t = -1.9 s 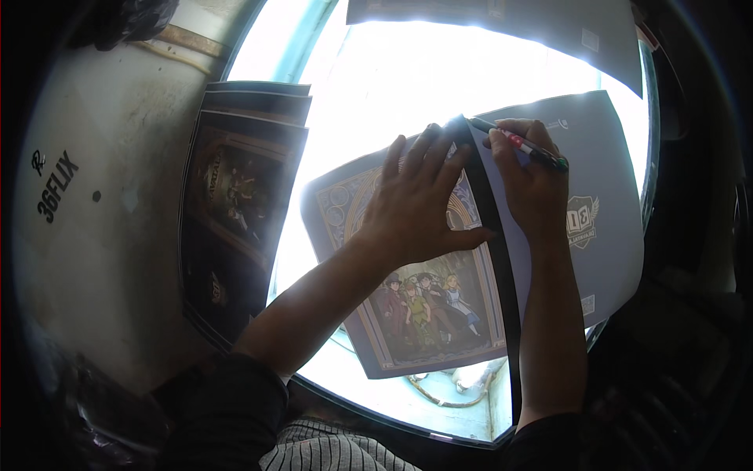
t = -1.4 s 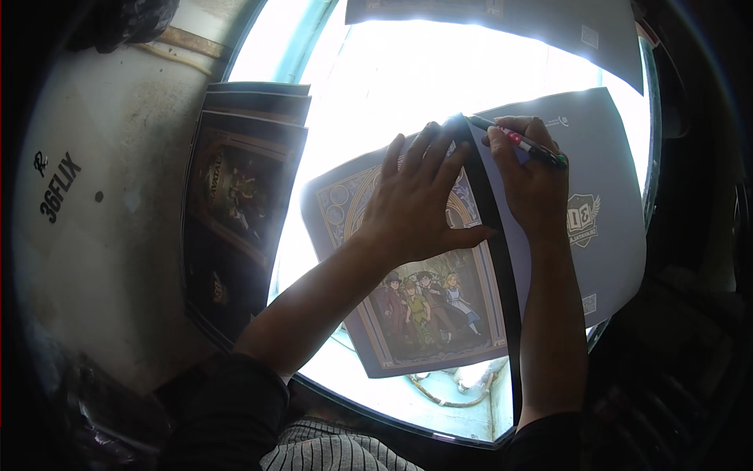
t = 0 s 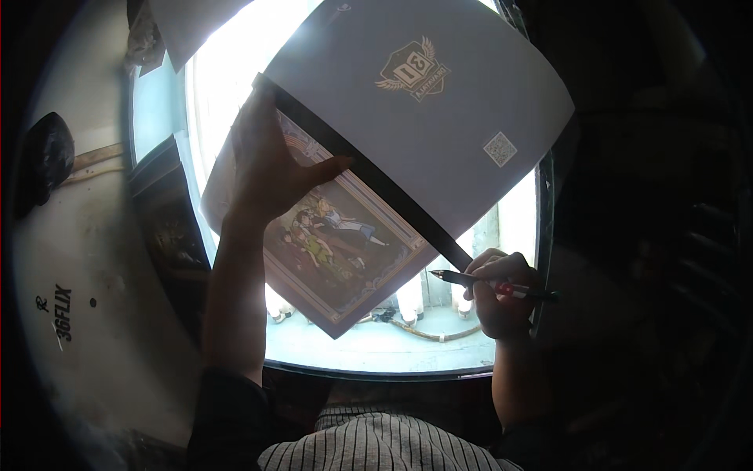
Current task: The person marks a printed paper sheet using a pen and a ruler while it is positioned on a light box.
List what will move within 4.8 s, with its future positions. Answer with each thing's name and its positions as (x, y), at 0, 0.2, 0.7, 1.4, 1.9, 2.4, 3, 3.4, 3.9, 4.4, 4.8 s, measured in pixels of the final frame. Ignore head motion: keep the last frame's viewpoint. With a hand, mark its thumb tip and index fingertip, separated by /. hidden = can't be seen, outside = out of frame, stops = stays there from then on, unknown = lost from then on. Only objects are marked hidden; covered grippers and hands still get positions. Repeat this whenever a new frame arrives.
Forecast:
black and red pen: (494, 286) (500, 254) (361, 97) (503, 328) stops
long dark ruler: (382, 185) (381, 178) (369, 168) (378, 181) (380, 195) (381, 196) (378, 193) (378, 194) (375, 178) stops
left hand: (347, 157)/(279, 78) (352, 160)/(277, 79) (355, 163)/(270, 88) (341, 154)/(272, 80) (335, 156)/(271, 87) (337, 163)/(272, 85) (337, 164)/(273, 83) (340, 163)/(282, 82) (348, 167)/(272, 88) (349, 170)/(267, 93) (348, 168)/(269, 98)
right hand: (471, 272)/(476, 265) (481, 246)/(488, 235) (331, 101)/(347, 98) (487, 325)/(497, 306) (491, 325)/(488, 317) (494, 327)/(491, 314) (492, 326)/(491, 316) (498, 328)/(492, 323) (498, 334)/(499, 317) (503, 329)/(499, 317) (499, 335)/(498, 318)

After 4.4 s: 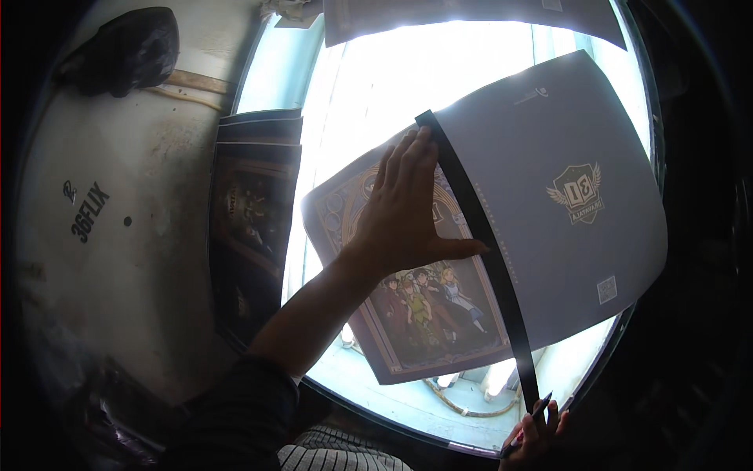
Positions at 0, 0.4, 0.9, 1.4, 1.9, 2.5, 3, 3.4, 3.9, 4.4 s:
long dark ruler: (494, 261) (494, 261) (493, 261) (490, 261) (493, 259) (488, 278) (471, 273) (490, 281) (470, 273) (495, 283)

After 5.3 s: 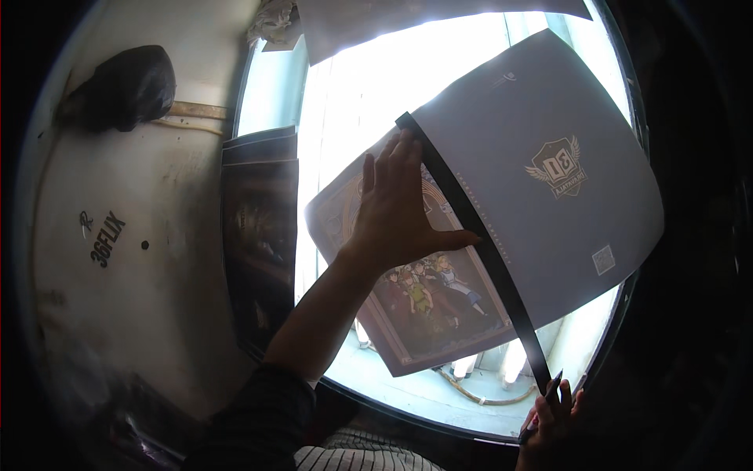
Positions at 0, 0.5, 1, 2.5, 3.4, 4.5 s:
black and red pen: (541, 407) (486, 127) (485, 135) (561, 359) (570, 354) (567, 397)
long dark ruler: (488, 248) (490, 249) (487, 242) (509, 244) (501, 237) (600, 245)
printed cover sheet: (481, 220) (481, 220) (481, 220) (491, 156) outside (444, 14)
printed cover sheet: (258, 253) (258, 253) (258, 253) (258, 253) (258, 253) (425, 282)
left hand: (470, 235)/(423, 131) (477, 234)/(420, 132) (482, 240)/(428, 140) (378, 95)/(315, 48) (385, 13)/outside (506, 235)/(521, 183)
right hand: (543, 406)/(538, 397) (455, 128)/(453, 125) (459, 136)/(456, 132) (537, 354)/(562, 340) (538, 357)/(565, 342) (571, 375)/(593, 372)

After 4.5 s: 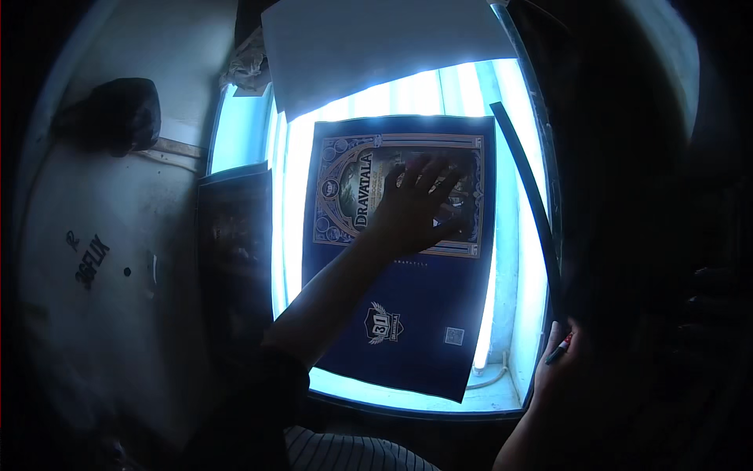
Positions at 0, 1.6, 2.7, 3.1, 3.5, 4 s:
black and red pen: (560, 347) (550, 345) (528, 339) (531, 390) stops
long dark ruler: (540, 210) (538, 226) (471, 232) (488, 245) (487, 238) (482, 233)
printed cover sheet: (398, 257) (405, 28) (406, 260) stops
left hand: (457, 216)/(458, 170) (175, 207)/(198, 120) (430, 182)/(415, 150) (439, 165)/(427, 131) (449, 164)/(434, 128) (445, 166)/(427, 126)
right hand: (555, 326)/(575, 317) (549, 319)/(562, 314) (505, 336)/(528, 319) (526, 384)/(529, 375) stops

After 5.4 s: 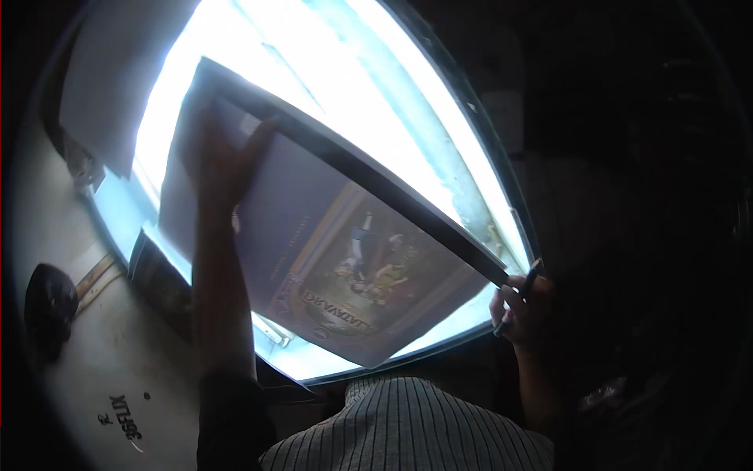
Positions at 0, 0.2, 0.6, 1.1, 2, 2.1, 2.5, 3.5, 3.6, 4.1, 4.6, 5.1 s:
long dark ruler: (359, 172) (386, 186) (384, 197) (383, 195) (383, 192) (383, 192) (385, 193) (365, 155) (366, 155) (379, 150) (371, 153) (381, 181)
left hand: (271, 118)/(217, 85) (265, 114)/(217, 83) (258, 117)/(210, 86) (257, 118)/(208, 87) (258, 116)/(209, 86) (257, 116)/(209, 87) (258, 115)/(211, 85) (296, 122)/(221, 79) (295, 122)/(221, 79) unknown

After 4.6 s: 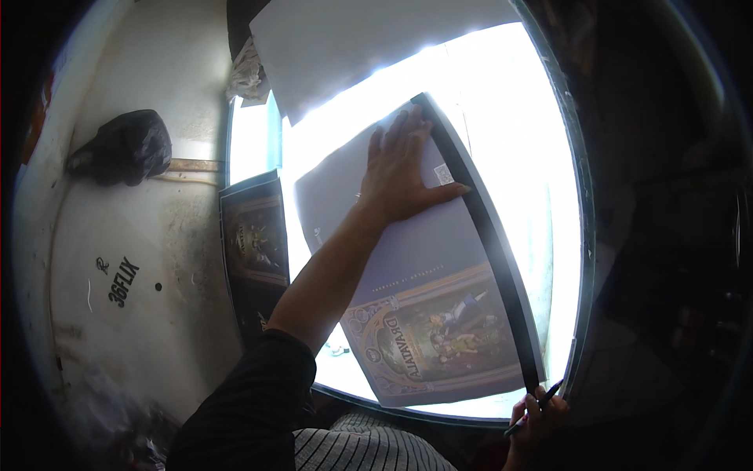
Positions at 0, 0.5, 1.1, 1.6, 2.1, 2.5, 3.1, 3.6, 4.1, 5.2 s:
black and red pen: (534, 407) (531, 405) (532, 404) (532, 417) (470, 81) (456, 77) (555, 332) (529, 379) (578, 383) (577, 378)
long dark ruler: (495, 245) (494, 269) (496, 271) (491, 244) (496, 234) (487, 227) (489, 238) (501, 258) (498, 266) hidden
left hand: (459, 189)/(423, 117) (443, 170)/(416, 114) (444, 171)/(416, 115) (458, 205)/(416, 114) (472, 203)/(424, 106) (470, 203)/(422, 106) (458, 197)/(410, 102) (484, 260)/(496, 238) (520, 354)/(500, 285) unknown
right hand: (532, 396)/(533, 395) (519, 395)/(527, 390) (519, 396)/(528, 392) (530, 401)/(542, 388) (443, 81)/(444, 72) (430, 80)/(432, 77) (525, 320)/(526, 310) (506, 373)/(511, 364) (558, 371)/(562, 365) (554, 373)/(560, 372)

